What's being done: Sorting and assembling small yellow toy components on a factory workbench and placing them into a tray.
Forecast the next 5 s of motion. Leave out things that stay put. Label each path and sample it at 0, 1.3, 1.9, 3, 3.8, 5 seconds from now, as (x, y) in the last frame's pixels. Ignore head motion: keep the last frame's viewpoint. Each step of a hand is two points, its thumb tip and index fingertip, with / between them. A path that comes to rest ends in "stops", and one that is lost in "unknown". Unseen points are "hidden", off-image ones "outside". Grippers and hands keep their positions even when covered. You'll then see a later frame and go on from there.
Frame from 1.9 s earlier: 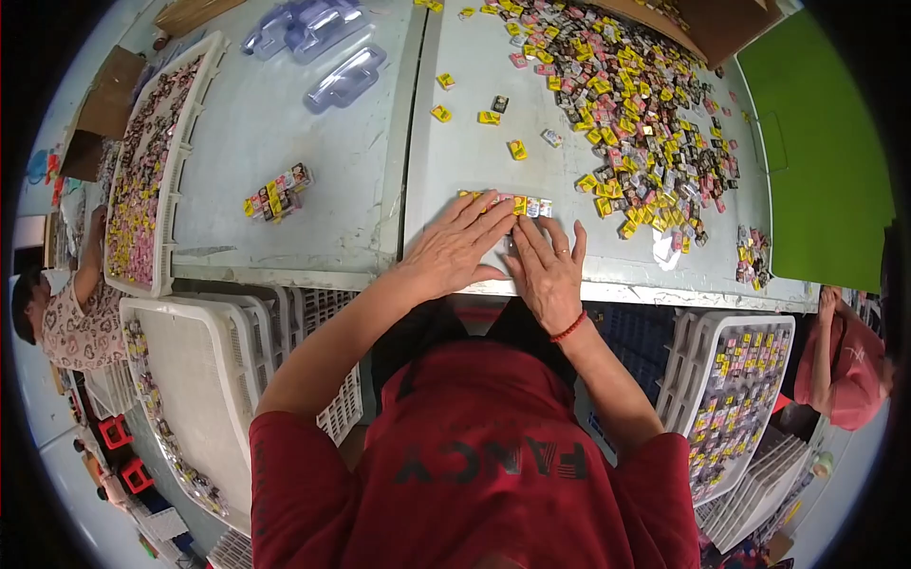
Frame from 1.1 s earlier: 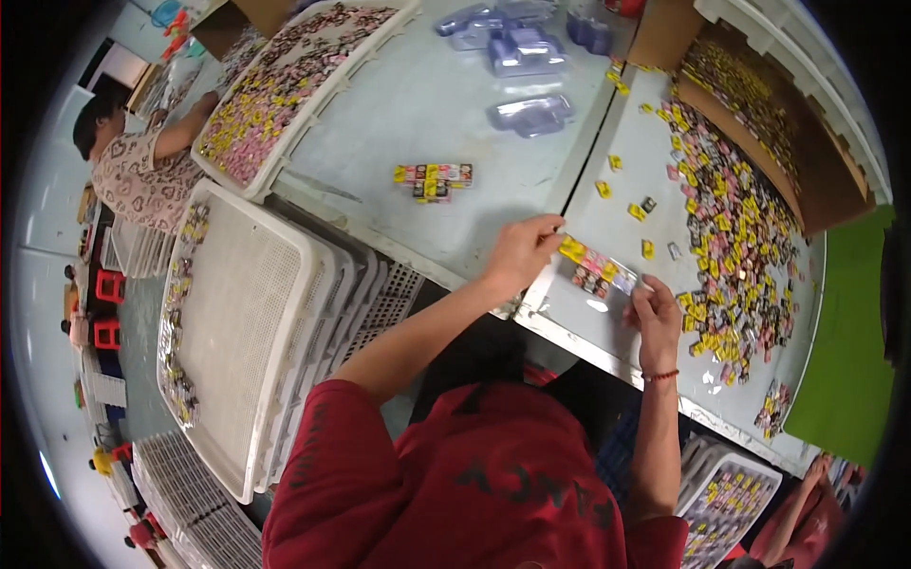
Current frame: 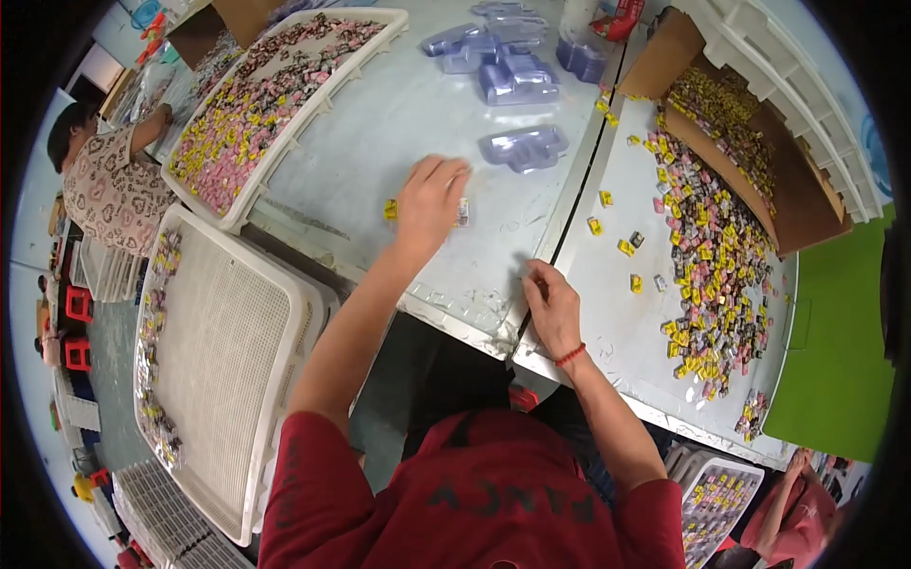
clear blister pack: hidden (543, 144) (534, 133) (583, 140) (624, 331) (624, 331)
nested empty bluish blister shells: (524, 147) (543, 143) (532, 131) hidden (540, 140) (540, 140)
left hand: (463, 173)/(462, 166) (531, 170)/(527, 159) (522, 143)/(508, 140) (583, 143)/(583, 139) (643, 290)/(656, 271) (625, 278)/(635, 258)
right hand: (525, 280)/(531, 263) (541, 308)/(542, 288) (532, 321)/(543, 305) (560, 332)/(567, 316) (657, 289)/(667, 271) (655, 291)/(659, 279)

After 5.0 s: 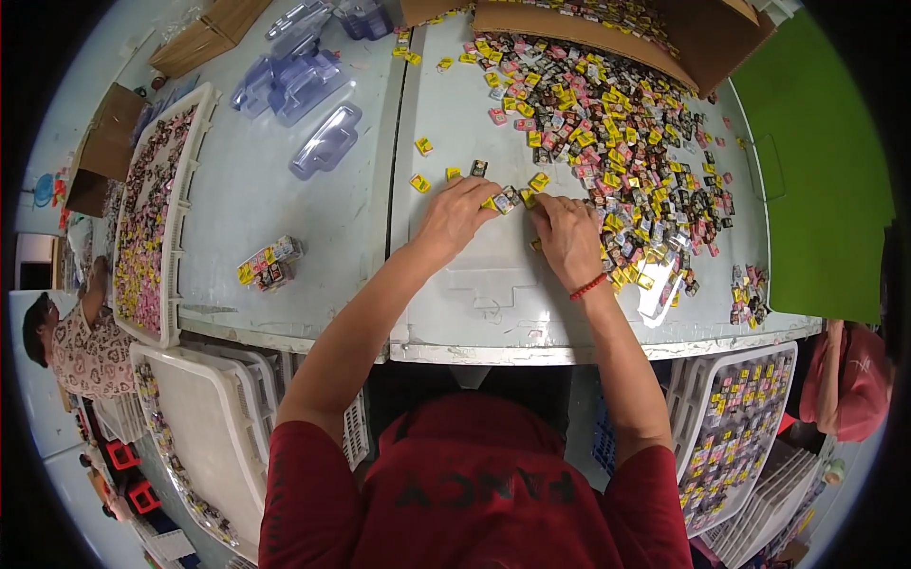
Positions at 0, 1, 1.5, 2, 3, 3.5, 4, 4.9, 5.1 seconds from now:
small black toy piece: (505, 201) (509, 186) (516, 189) (521, 187) (483, 280) stops
small yellow toy piece: hidden hidden hidden (546, 197) (495, 283) stops
left hand: (495, 217)/(496, 190) (515, 201)/(512, 165) (518, 207)/(523, 168) (520, 194)/(520, 175) (470, 302)/(479, 272) (502, 127)/(500, 119) (476, 172)/(476, 157) (488, 177)/(492, 161) (487, 189)/(494, 167)
right hand: (538, 214)/(538, 198) (535, 197)/(532, 174) (542, 200)/(537, 178) (548, 202)/(547, 183) (499, 291)/(503, 272) (527, 131)/(525, 121) (514, 171)/(519, 160) (517, 199)/(517, 186) (525, 204)/(528, 193)

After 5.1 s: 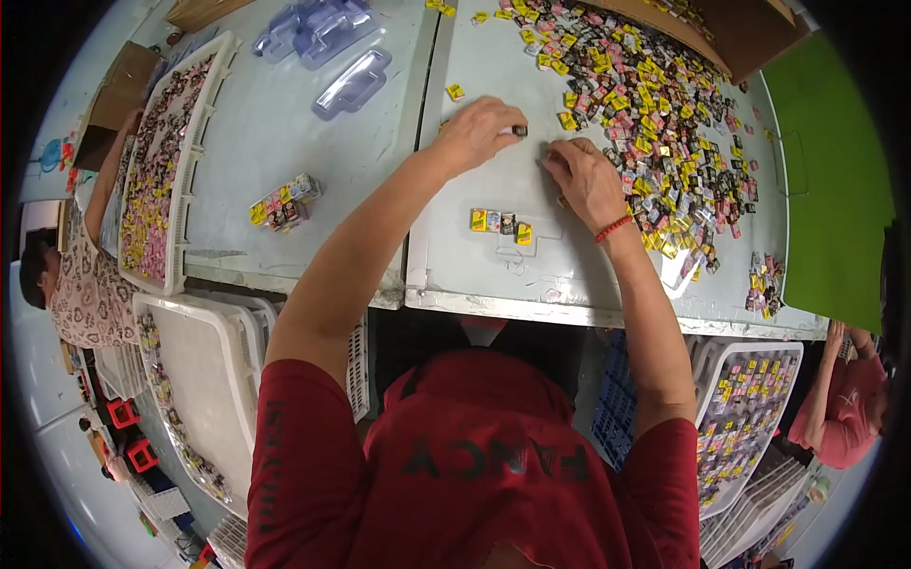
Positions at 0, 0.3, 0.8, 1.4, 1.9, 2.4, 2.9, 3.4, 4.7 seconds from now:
small black toy piece: (520, 131) (520, 145) (519, 145) (590, 173) (593, 173) (560, 169) (572, 154) (582, 187) (550, 216)
small pink toy piece: (500, 125) (500, 129) (503, 136) (555, 162) (555, 162) (538, 159) (549, 153) (545, 160) hidden
left hand: (514, 142)/(521, 121) (489, 157)/(493, 123) (499, 152)/(510, 127) (505, 154)/(519, 138) (504, 153)/(511, 139) (538, 173)/(540, 151) (545, 169)/(545, 143) (543, 174)/(547, 155) (531, 232)/(536, 219)
right hand: (552, 160)/(556, 149) (551, 165)/(553, 141) (523, 156)/(522, 133) (587, 181)/(598, 165) (588, 181)/(601, 164) (562, 180)/(567, 160) (568, 166)/(577, 148) (579, 198)/(590, 176) (555, 232)/(558, 222)

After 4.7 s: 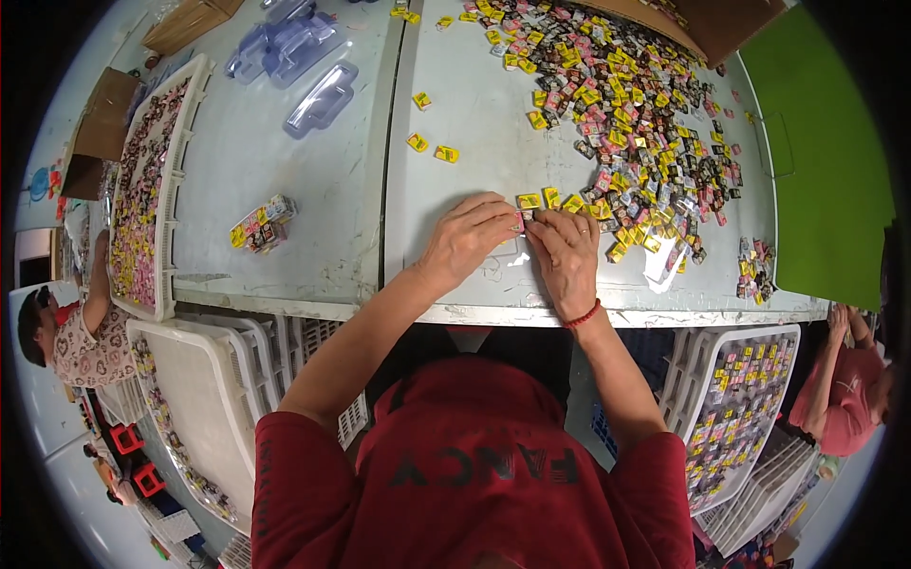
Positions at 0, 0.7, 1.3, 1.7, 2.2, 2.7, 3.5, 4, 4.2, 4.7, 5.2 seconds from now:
clear blister pack: (498, 245) (491, 245) (485, 227) stops
small pink toy piece: hidden hidden hidden hidden hidden hidden hidden (614, 230) (599, 238) (567, 253) hidden
small yellow toy piece: hidden (503, 240) (484, 223) stops
left hand: (509, 235)/(512, 222) (476, 231)/(471, 222) (522, 277)/(520, 240) (521, 265)/(532, 226) (516, 251)/(514, 233) (510, 248)/(514, 232) (573, 200)/(583, 188) (578, 199)/(588, 184) (583, 202)/(592, 186) (551, 264)/(559, 247) (558, 273)/(572, 254)
right hand: (533, 233)/(535, 223) (516, 248)/(518, 217) (526, 258)/(525, 241) (571, 228)/(570, 215) (528, 217)/(536, 210) (531, 223)/(531, 215) (604, 186)/(605, 169) (614, 235)/(628, 221) (596, 247)/(613, 229) (572, 265)/(581, 243) (596, 243)/(593, 220)

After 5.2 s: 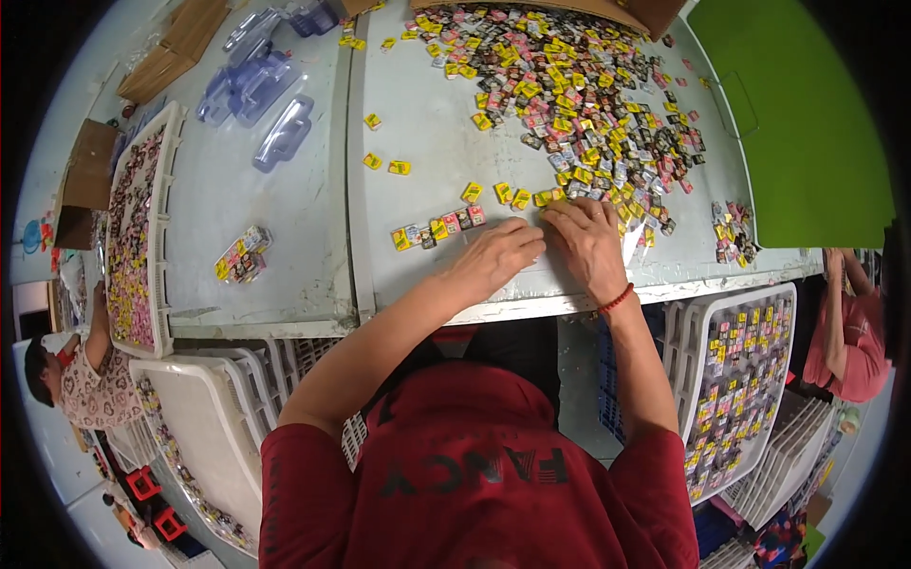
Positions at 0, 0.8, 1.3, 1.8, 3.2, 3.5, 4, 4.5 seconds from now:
clear blister pack: (440, 232) (440, 232) (440, 232) (445, 226) (250, 236) (243, 248) stops
left hand: (529, 267)/(540, 246) (454, 264)/(453, 255) (456, 256)/(456, 242) (459, 247)/(455, 237) (233, 242)/(230, 231) (225, 259)/(224, 251) (253, 293)/(272, 282) (243, 266)/(272, 258)
right hand: (563, 232)/(555, 210) (484, 247)/(478, 229) (472, 246)/(472, 235) (478, 252)/(472, 234) (316, 196)/(317, 176) (288, 206)/(290, 188) (235, 233)/(258, 213) (244, 245)/(277, 228)

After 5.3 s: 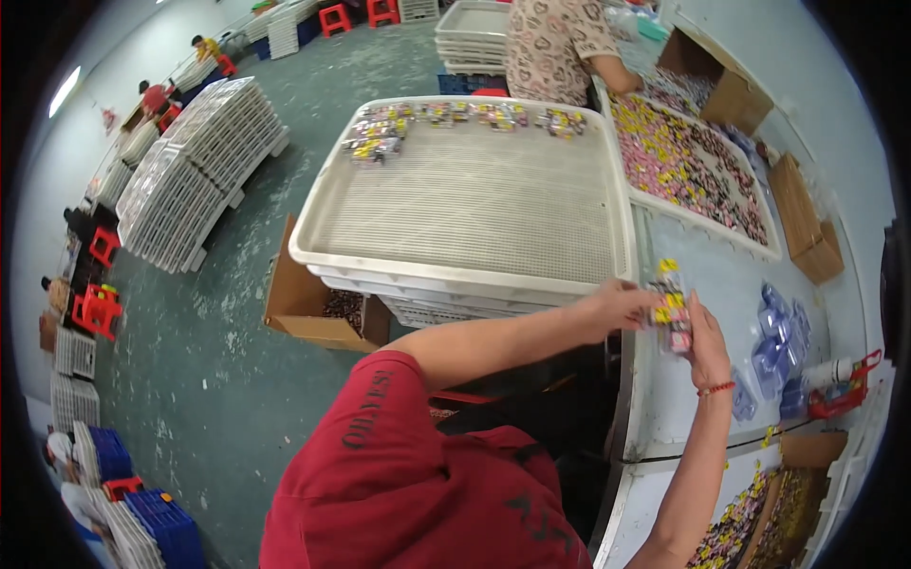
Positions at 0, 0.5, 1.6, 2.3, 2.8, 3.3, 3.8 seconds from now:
stack of filled blister packs: (669, 309) (372, 175) (374, 170) (375, 162) (387, 168) stops
clear blister pack: (673, 306) (372, 172) (374, 168) (375, 159) (387, 168) stops
left hand: (656, 297)/(647, 298) (372, 182)/(378, 186) (371, 174)/(352, 189) (402, 163)/(377, 148) (596, 183)/(604, 161) (718, 417)/(727, 408) (730, 406)/(727, 400)
right hand: (691, 296)/(674, 307) (626, 300)/(622, 303) (635, 363)/(634, 357) (624, 380)/(624, 371) (612, 430)/(640, 421) (599, 440)/(622, 429) (621, 441)/(647, 435)

